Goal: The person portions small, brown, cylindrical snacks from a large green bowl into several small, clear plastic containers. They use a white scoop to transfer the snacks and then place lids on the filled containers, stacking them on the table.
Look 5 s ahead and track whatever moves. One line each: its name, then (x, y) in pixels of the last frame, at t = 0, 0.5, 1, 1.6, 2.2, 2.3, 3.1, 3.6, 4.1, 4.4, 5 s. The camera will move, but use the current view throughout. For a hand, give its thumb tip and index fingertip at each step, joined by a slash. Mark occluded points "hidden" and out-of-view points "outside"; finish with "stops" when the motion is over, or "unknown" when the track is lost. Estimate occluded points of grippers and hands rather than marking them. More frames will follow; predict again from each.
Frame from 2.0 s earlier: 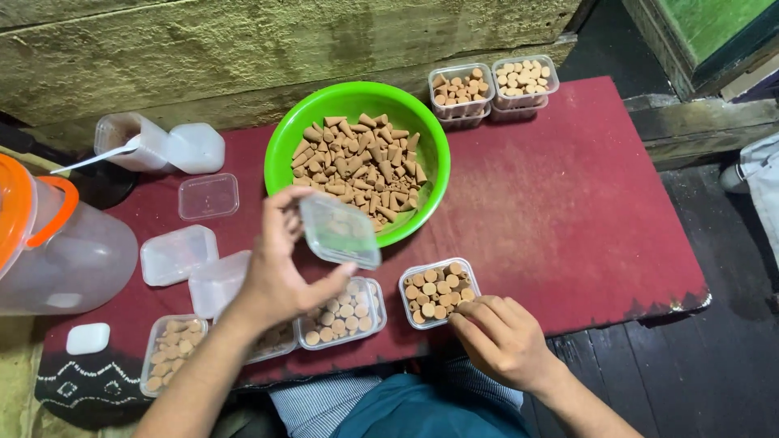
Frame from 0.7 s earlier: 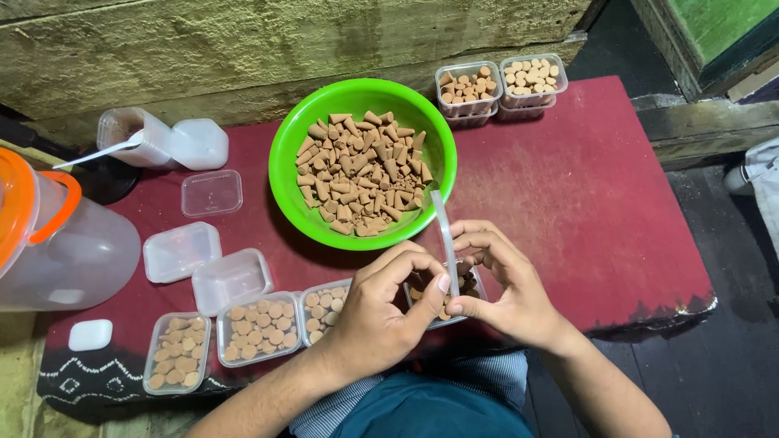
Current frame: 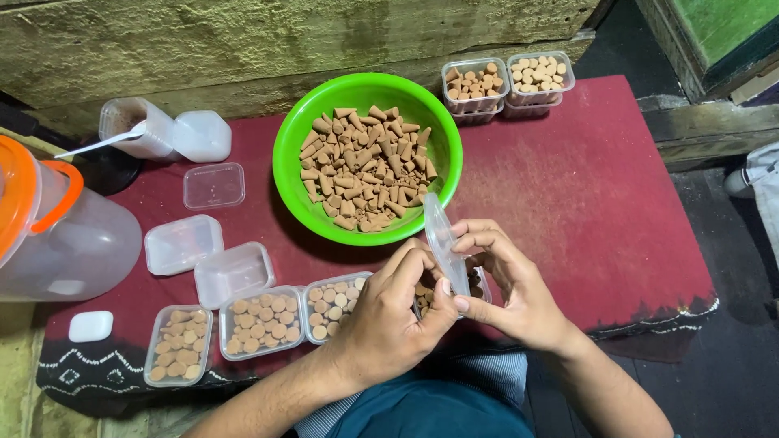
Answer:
clear container of brown snacks: (453, 290) (453, 290) (441, 289) (454, 277) (458, 272) (460, 272) (451, 278) (442, 288) stops
clear container of brown snacks: (475, 83) (475, 83) (475, 83) (475, 83) (475, 83) (475, 83) (475, 83) (475, 83) (475, 83) (472, 80) (500, 98)
clear plastic lid: (447, 246) (473, 264) (444, 288) (455, 277) (458, 274) (459, 274) (451, 277) (442, 287) stops
clear plastic lid: (439, 247) (381, 286) (337, 293) (337, 293) (337, 293) (337, 293) (337, 293) (337, 293) (343, 298) (333, 299) (271, 317)
left hand: (448, 284)/(440, 284) (377, 315)/(375, 324) (284, 324)/(292, 331) (471, 295)/(452, 252) (463, 286)/(445, 244) (463, 286)/(446, 244) (473, 291)/(444, 242) (380, 325)/(339, 258) (373, 338)/(346, 264) (369, 338)/(352, 264) (318, 344)/(274, 270)
right hand: (454, 300)/(455, 254) (489, 320)/(482, 265) (471, 319)/(445, 294) (476, 313)/(457, 285) (476, 299)/(459, 253) (476, 299)/(460, 252) (471, 307)/(451, 261) (440, 327)/(426, 271) (482, 241)/(472, 212) (492, 113)/(491, 95) (511, 124)/(516, 134)

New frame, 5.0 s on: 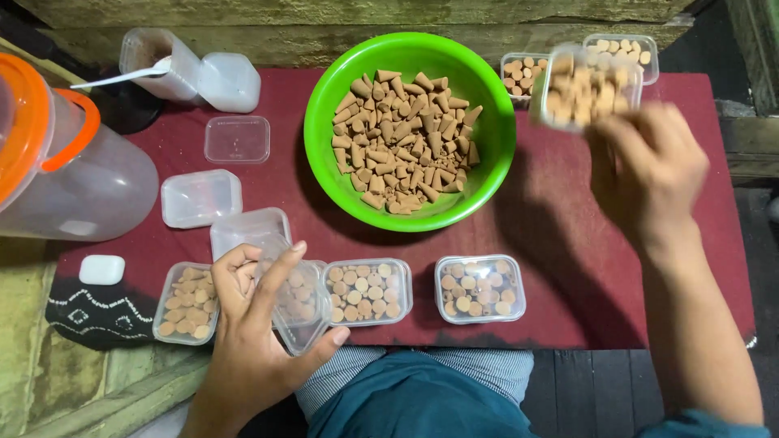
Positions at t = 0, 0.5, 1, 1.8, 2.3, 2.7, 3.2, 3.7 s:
clear container of brown snacks: (589, 91) (449, 308) (349, 314) (348, 304) (347, 302) (350, 299) (358, 306) (366, 300)
clear plastic lid: (293, 296) (353, 283) (343, 281) (359, 297) (359, 298) (361, 297) stops
left hand: (344, 337)/(304, 251) (418, 345)/(359, 229) (403, 344)/(345, 233) (356, 349)/(332, 261) (346, 343)/(331, 277) (333, 328)/(335, 276) (362, 356)/(335, 283) (357, 342)/(329, 296)
right hand: (592, 123)/(594, 135) (474, 349)/(458, 332) (376, 365)/(394, 330) (382, 346)/(380, 285) (382, 341)/(373, 297) (387, 338)/(366, 299) (433, 315)/(419, 265) (601, 123)/(613, 99)

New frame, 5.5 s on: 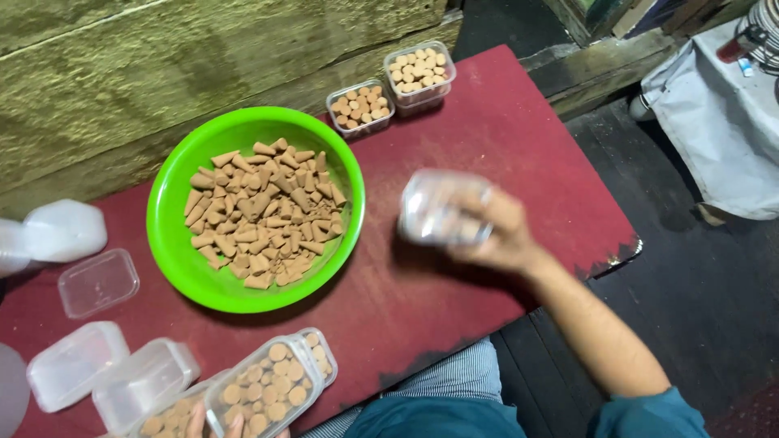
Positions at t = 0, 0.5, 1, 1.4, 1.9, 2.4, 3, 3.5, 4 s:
clear container of brown snacks: (446, 211) (518, 91) (513, 108) stops
clear container of brown snacks: (419, 71) (419, 71) (421, 69) (424, 119) (374, 311) (379, 320) (379, 321) (401, 301) (434, 269)
clear plastic lid: (446, 207) (523, 85) (526, 93) stops
clear plastic lid: (78, 365) (78, 365) (78, 365) (78, 365) (61, 376) (65, 376) (73, 365) (64, 372) (37, 376)
clear plastic lid: hidden hidden hidden hidden hidden hidden (72, 369) (63, 377) (36, 382)
right hand: (447, 248)/(439, 209) (491, 126)/(537, 65) (434, 106)/(431, 82) (435, 136)/(438, 149) (388, 337)/(377, 339) (385, 345)/(380, 350) (392, 341)/(380, 348) (410, 323)/(402, 329) (452, 298)/(440, 294)

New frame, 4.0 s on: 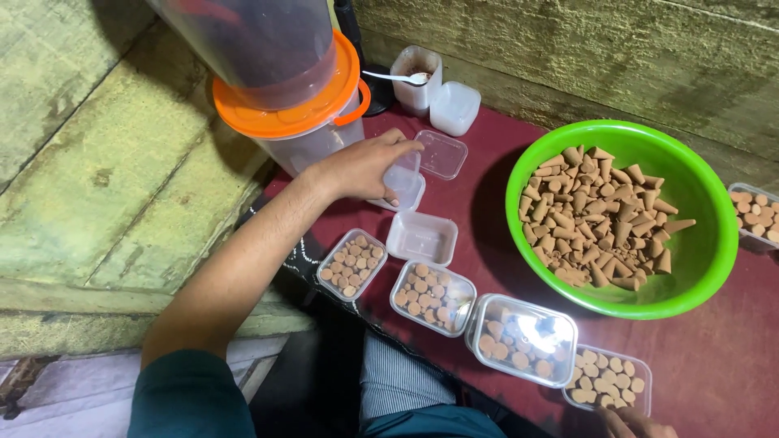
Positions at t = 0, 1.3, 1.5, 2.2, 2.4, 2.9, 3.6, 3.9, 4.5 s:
clear container of brown snacks: (607, 381) (597, 379) (597, 379) (597, 379) (594, 380) (594, 378) (586, 372) (585, 374) (600, 369)
clear plastic lid: (400, 174) (721, 333) (702, 349) (624, 387) (600, 380) (597, 376) (592, 371) (593, 372) (616, 371)
clear plastic lid: (400, 178) (758, 343) (760, 366) (392, 159) (391, 170) (396, 181) stops
left hand: (394, 207)/(425, 145) (776, 410)/(749, 404) (748, 388)/(716, 383) (378, 154)/(397, 144) (381, 161)/(408, 153) (448, 191)/(451, 176) outside/(632, 358) outside/(629, 358) outside/(652, 388)
right hand: (606, 422)/(601, 407) (698, 414)/(736, 356) (712, 416)/(749, 359) (627, 431)/(616, 376) (617, 420)/(602, 380) (613, 431)/(601, 370) (597, 415)/(632, 353) (600, 410)/(631, 354) (644, 413)/(651, 361)

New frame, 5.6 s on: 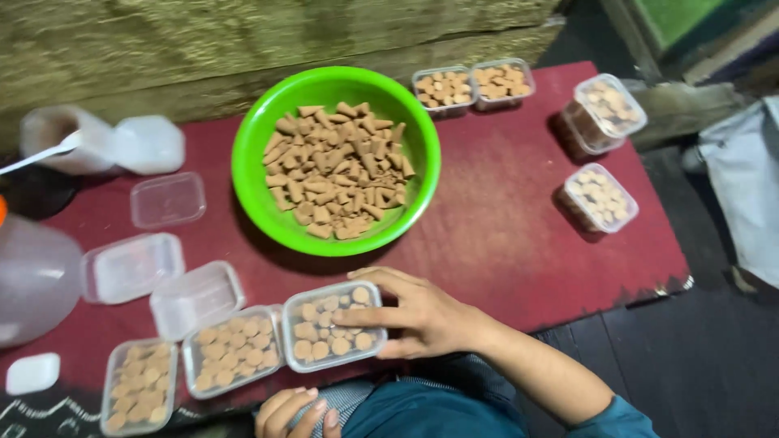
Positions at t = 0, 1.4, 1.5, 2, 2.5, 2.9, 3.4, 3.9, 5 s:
clear container of brown snacks: (333, 325) (537, 285) stops
clear container of brown snacks: (503, 83) (503, 83) (503, 83) (499, 84) (512, 84) (434, 250) (387, 303) (386, 304) (384, 308)
clear container of brown snacks: (331, 342) (484, 205) (482, 201) (470, 210) stops
clear plastic lid: (333, 324) (538, 284) stops
clear plastic lid: (127, 269) (127, 269) (127, 269) (127, 269) (127, 269) (126, 277) (131, 276) (127, 281) (380, 303)
left hand: (331, 409)/(324, 401) (497, 227)/(480, 183) (495, 225)/(482, 184) (421, 324)/(414, 305) (309, 383)/(309, 381) (113, 278)/(108, 251) (139, 296)/(113, 251) (136, 308)/(122, 254) (378, 343)/(370, 298)
right hand: (374, 354)/(343, 318) (536, 319)/(566, 278) (549, 318)/(575, 275) (506, 126)/(507, 104) (520, 116)/(519, 112) (458, 287)/(445, 275) (411, 330)/(392, 327) (413, 331)/(393, 325) (442, 290)/(429, 268)

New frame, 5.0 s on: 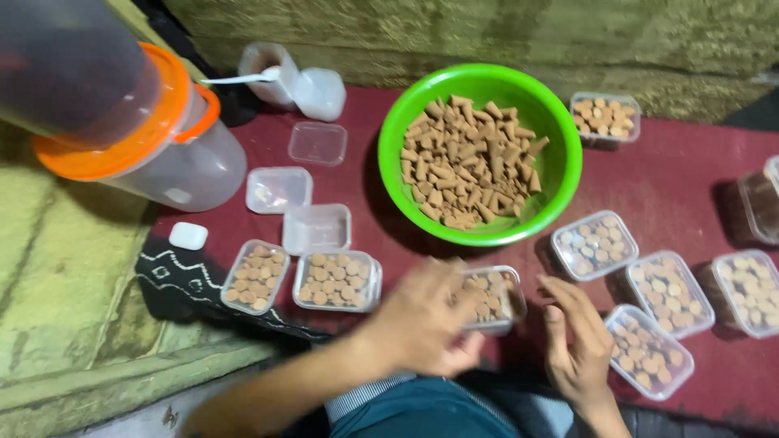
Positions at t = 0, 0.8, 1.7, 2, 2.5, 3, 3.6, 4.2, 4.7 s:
clear container of brown snacks: (489, 299) (493, 297) (498, 313) (540, 299) stops
clear container of brown snacks: (605, 119) (605, 119) (605, 119) (605, 119) (605, 119) (605, 119) (599, 120) (552, 263) (443, 293)
clear plastic lid: (478, 296) (494, 292) (499, 306) (543, 295) (541, 296) (539, 302) stops
clear plastic lid: (279, 190) (279, 190) (279, 190) (279, 190) (286, 191) (285, 191) (275, 178) (301, 199) (344, 324)
left hand: (472, 327)/(479, 285) (504, 322)/(496, 270) (499, 370)/(484, 305) (292, 225)/(302, 202) (274, 194)/(283, 165) (284, 208)/(288, 175) (281, 204)/(271, 157) (311, 232)/(287, 145) (296, 389)/(367, 275)
right hand: (547, 309)/(540, 284) (511, 303)/(511, 265) (504, 335)/(487, 301) (534, 332)/(519, 311) (523, 329)/(514, 309) (560, 320)/(565, 303) (606, 144)/(616, 147) (572, 301)/(568, 294) (453, 322)/(451, 314)

